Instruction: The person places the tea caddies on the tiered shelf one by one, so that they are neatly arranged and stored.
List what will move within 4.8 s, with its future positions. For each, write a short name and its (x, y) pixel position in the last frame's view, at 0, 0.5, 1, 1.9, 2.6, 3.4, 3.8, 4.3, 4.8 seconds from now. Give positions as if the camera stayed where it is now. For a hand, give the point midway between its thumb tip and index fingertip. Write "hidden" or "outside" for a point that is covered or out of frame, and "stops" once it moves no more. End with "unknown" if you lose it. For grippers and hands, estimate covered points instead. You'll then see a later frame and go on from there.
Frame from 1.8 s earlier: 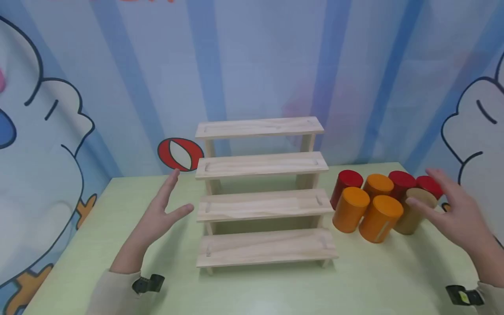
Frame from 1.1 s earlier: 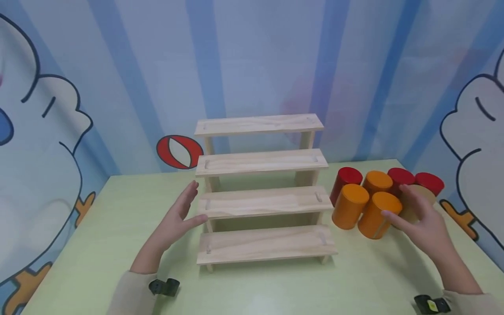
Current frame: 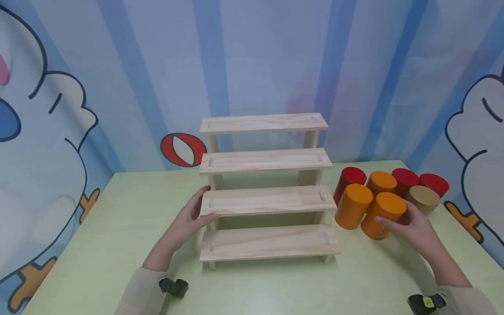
orange tea caddy: (383, 216) (383, 216) (394, 204) (386, 153) (313, 137) (260, 136) (250, 140) stops
right hand: (373, 203) (372, 205) (381, 196) (373, 145) (304, 130) (253, 130) (244, 133) stops

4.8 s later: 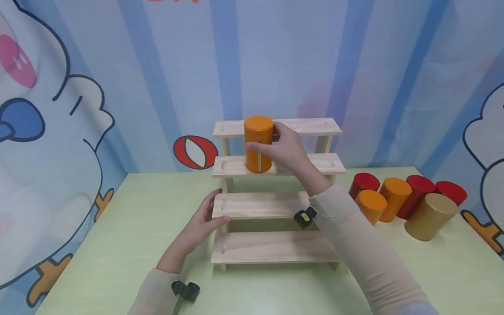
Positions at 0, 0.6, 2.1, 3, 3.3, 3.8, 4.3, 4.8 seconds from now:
right hand: (253, 138) (255, 136) (376, 153) (372, 189) (369, 192) (365, 195) (362, 198) (362, 198)

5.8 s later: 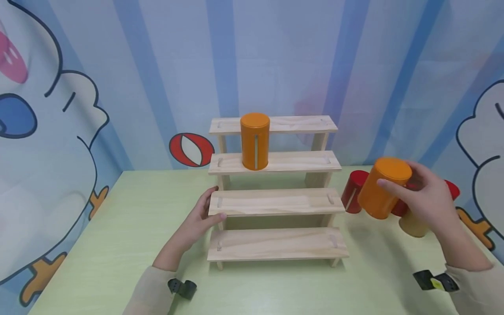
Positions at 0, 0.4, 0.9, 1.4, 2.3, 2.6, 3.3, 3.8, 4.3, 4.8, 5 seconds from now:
orange tea caddy: (383, 188) (381, 167) (360, 153) (340, 141) (309, 136) (302, 138) (295, 140) stops
right hand: (378, 170) (376, 152) (355, 139) (337, 127) (305, 122) (298, 124) (290, 126) (289, 127) (289, 127) (307, 122) (323, 122)

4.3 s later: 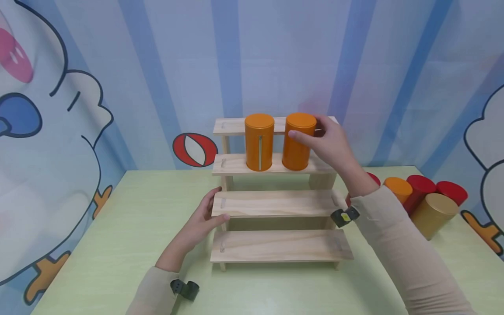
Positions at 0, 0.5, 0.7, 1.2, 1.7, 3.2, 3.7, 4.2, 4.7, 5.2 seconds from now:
right hand: (293, 128) (312, 122) (328, 123) (389, 140) (432, 162) (434, 200) (427, 201) unknown

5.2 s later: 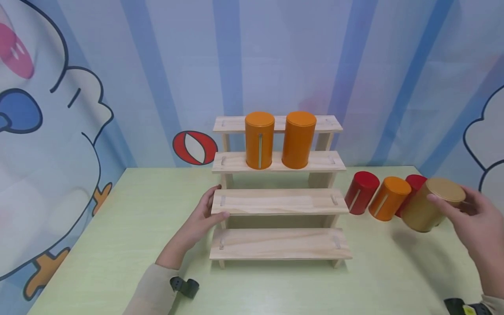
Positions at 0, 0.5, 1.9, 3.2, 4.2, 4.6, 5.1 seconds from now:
gold tea caddy: (432, 205) (420, 194) (314, 175) (252, 180) (248, 183) stops
right hand: (430, 188) (417, 176) (313, 159) (252, 164) (246, 168) (247, 167) (268, 160)

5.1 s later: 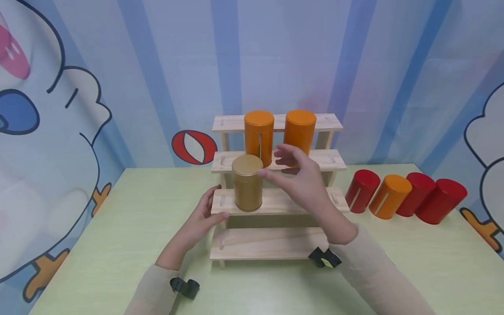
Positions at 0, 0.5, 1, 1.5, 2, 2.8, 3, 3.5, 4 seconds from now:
right hand: (267, 159) (316, 154) (382, 152) (418, 156) (434, 160) (444, 175) (443, 178) (440, 186) (438, 186)

